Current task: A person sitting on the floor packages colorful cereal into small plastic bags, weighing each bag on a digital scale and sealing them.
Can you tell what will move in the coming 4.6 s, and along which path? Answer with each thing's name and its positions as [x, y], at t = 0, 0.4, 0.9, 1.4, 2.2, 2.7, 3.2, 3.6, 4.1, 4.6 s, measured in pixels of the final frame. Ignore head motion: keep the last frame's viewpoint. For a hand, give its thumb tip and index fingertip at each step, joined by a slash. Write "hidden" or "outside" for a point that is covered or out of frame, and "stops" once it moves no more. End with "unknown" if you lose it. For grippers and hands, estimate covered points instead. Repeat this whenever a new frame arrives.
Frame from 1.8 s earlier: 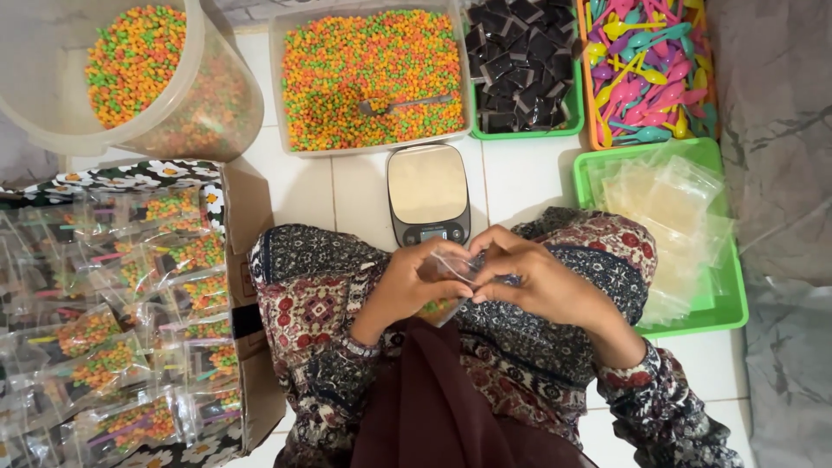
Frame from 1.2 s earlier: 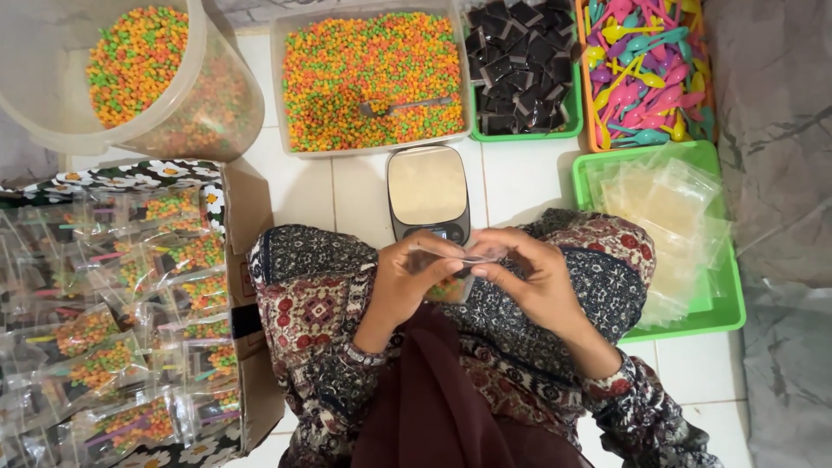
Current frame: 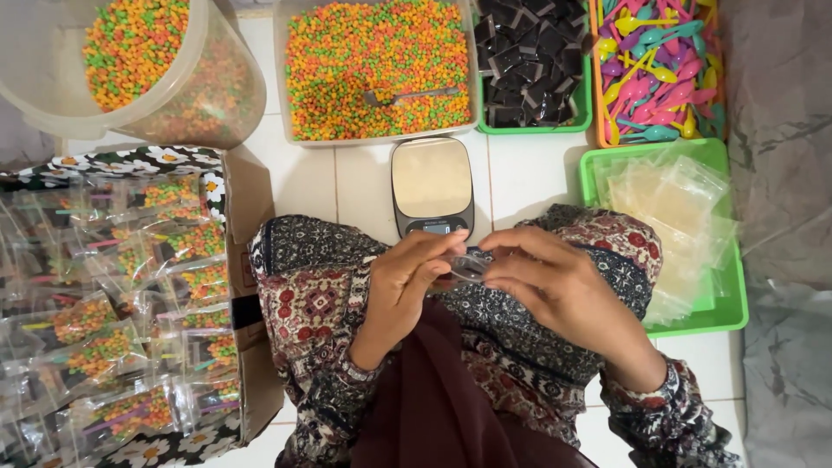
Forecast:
left hand: [445, 258]/[459, 230] [443, 255]/[460, 231] [446, 255]/[465, 231] [445, 255]/[461, 232] [436, 247]/[456, 227] [442, 255]/[460, 237] [475, 275]/[474, 231] [469, 266]/[468, 250] [463, 262]/[459, 243] [453, 269]/[455, 245]
right hand: [499, 280]/[487, 278] [491, 287]/[482, 289] [491, 277]/[487, 272] [489, 283]/[486, 290] [482, 277]/[486, 277] [486, 279]/[478, 280] [496, 270]/[477, 268] [491, 277]/[489, 223] [490, 262]/[501, 235] [468, 270]/[475, 252]

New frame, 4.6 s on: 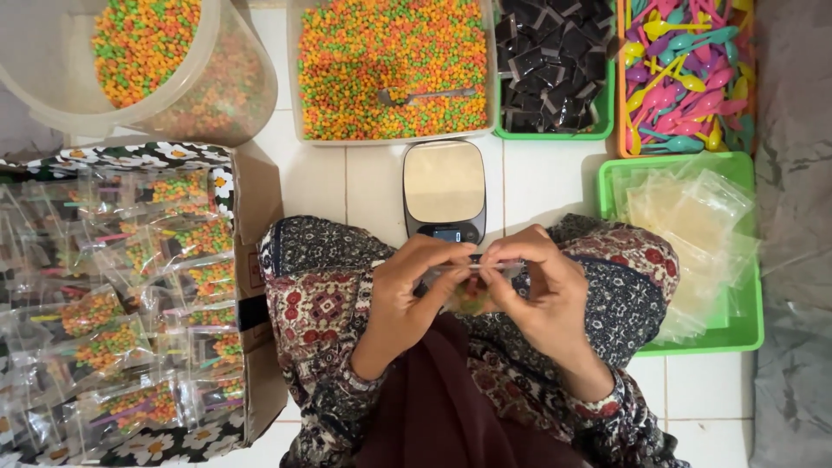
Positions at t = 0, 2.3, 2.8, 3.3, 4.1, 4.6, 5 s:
clear plastic bag of cereal: [469, 283] [14, 357] outside hidden hidden hidden hidden
left hand: [465, 269]/[469, 244] outside [216, 263]/[140, 269] [341, 217]/[303, 187] [343, 220]/[320, 202] [341, 218]/[320, 198] [413, 226]/[407, 200]

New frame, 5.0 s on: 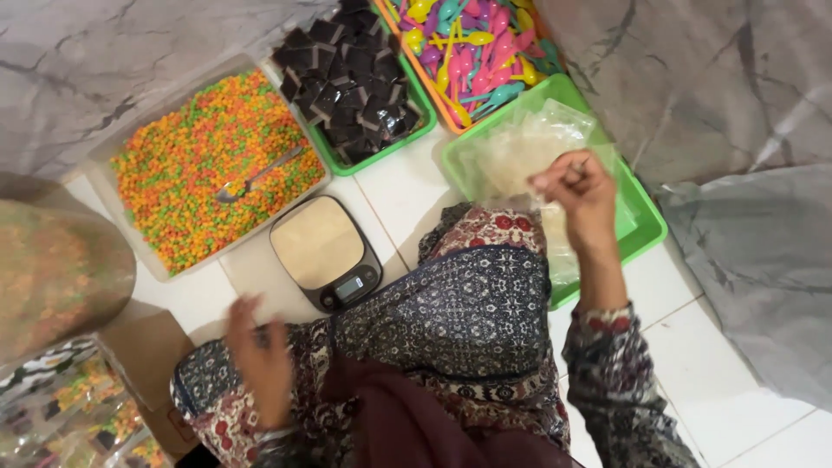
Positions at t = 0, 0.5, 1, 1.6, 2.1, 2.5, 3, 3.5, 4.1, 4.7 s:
small clear zip bag: [517, 198] [350, 300] [321, 317] [342, 350] [327, 322] [319, 300] [342, 324] [339, 327] [386, 282] [452, 154]
left hand: [279, 319]/[262, 297] [363, 325]/[343, 317] [328, 369]/[327, 373] [327, 366]/[337, 372] [331, 335]/[339, 344] [325, 328]/[338, 330] [372, 310]/[320, 294] [364, 309]/[328, 294] [405, 274]/[383, 257] [475, 161]/[454, 120]
right hand: [540, 175]/[553, 171] [367, 324]/[384, 290] [352, 386]/[351, 347] [362, 377]/[357, 348] [355, 313]/[347, 323] [357, 295]/[336, 299] [356, 340]/[336, 317] [354, 333]/[335, 324] [388, 293]/[384, 275] [524, 62]/[515, 52]

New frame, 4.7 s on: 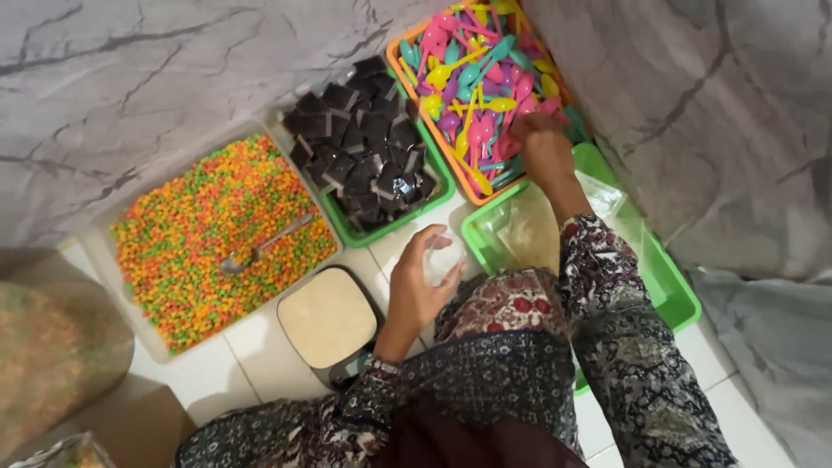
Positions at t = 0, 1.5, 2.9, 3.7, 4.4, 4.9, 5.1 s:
small clear zip bag: [442, 260] [352, 424] [290, 444] [159, 415] [165, 414] stops
small pink plastic spoon: hidden [350, 409] [290, 442] [176, 415] [184, 413] stops
metal spoon: [265, 244] [265, 244] [265, 244] [265, 238] [245, 230] [204, 254] [223, 261]
left hand: [465, 267]/[444, 226] [386, 426]/[384, 361] [322, 457]/[313, 405] [178, 409]/[153, 384] [180, 407]/[153, 389] stops
right hand: [522, 142]/[512, 131] [354, 415]/[346, 419] [293, 458]/[263, 438] [236, 248]/[238, 242] [198, 249]/[202, 244] [138, 273]/[137, 275] [158, 280]/[159, 282]

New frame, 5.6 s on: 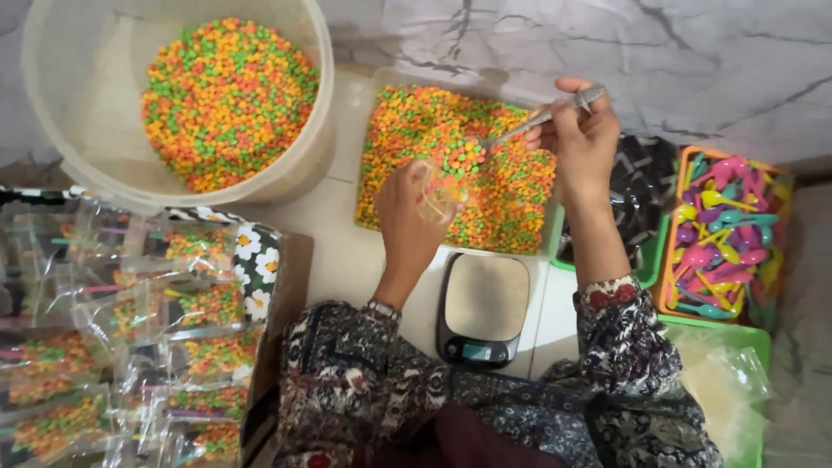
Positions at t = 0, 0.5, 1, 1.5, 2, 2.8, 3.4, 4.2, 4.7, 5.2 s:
small clear zip bag: [439, 199] [455, 178] [374, 199] [409, 205] [458, 180] [400, 221] [475, 191] [414, 196] [434, 176] [459, 173]
small pink plastic spoon: [430, 203] [404, 201] [375, 200] hidden hidden hidden hidden hidden hidden hidden
metal spoon: [523, 129] [520, 142] [472, 199] [493, 177] [509, 157] [467, 180] [527, 160] [467, 204] [559, 140] [554, 158]
left hand: [456, 206]/[426, 167] [478, 194]/[447, 152] [416, 199]/[356, 167] [439, 214]/[396, 171] [476, 192]/[455, 150] [440, 228]/[390, 189] [492, 202]/[470, 159] [428, 190]/[411, 139] [459, 194]/[435, 146] [483, 183]/[461, 139]
right hand: [561, 106]/[563, 85] [545, 129]/[552, 107] [492, 192]/[489, 185] [528, 159]/[529, 152] [528, 146]/[532, 127] [495, 169]/[494, 162] [559, 147]/[564, 123] [483, 194]/[483, 186] [616, 124]/[630, 102] [600, 153]/[620, 141]

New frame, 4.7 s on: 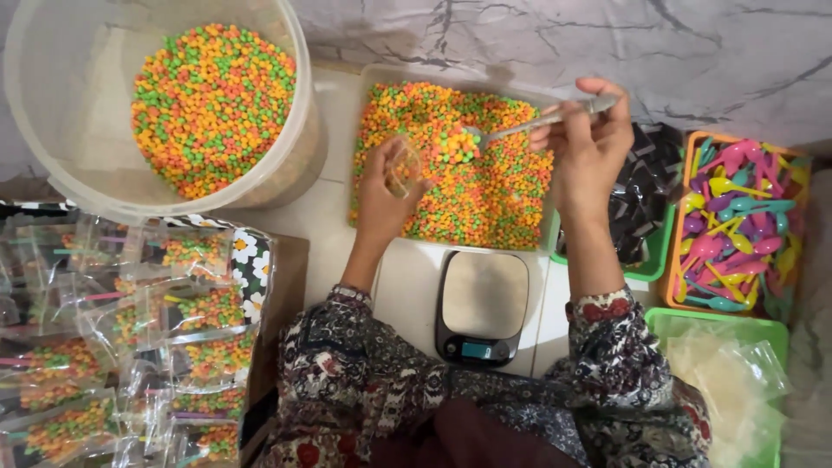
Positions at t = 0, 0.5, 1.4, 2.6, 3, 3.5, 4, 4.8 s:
small clear zip bag: [403, 169] [425, 165] [491, 258] [505, 373] [502, 334] [480, 318] stops
metal spoon: [526, 126] [529, 146] [472, 188] stops
left hand: [428, 186]/[400, 139] [449, 174]/[425, 130] [521, 298]/[497, 202] [536, 383]/[535, 306] [520, 369]/[487, 263] [391, 313]/[373, 279] [400, 325]/[391, 291] [402, 329]/[396, 293]
right hand: [573, 105]/[586, 83] [570, 137]/[590, 125] [502, 267]/[503, 254] [547, 358]/[551, 345] [553, 334]/[556, 330] [528, 316]/[534, 314] [541, 317]/[550, 306] [597, 328]/[602, 322]

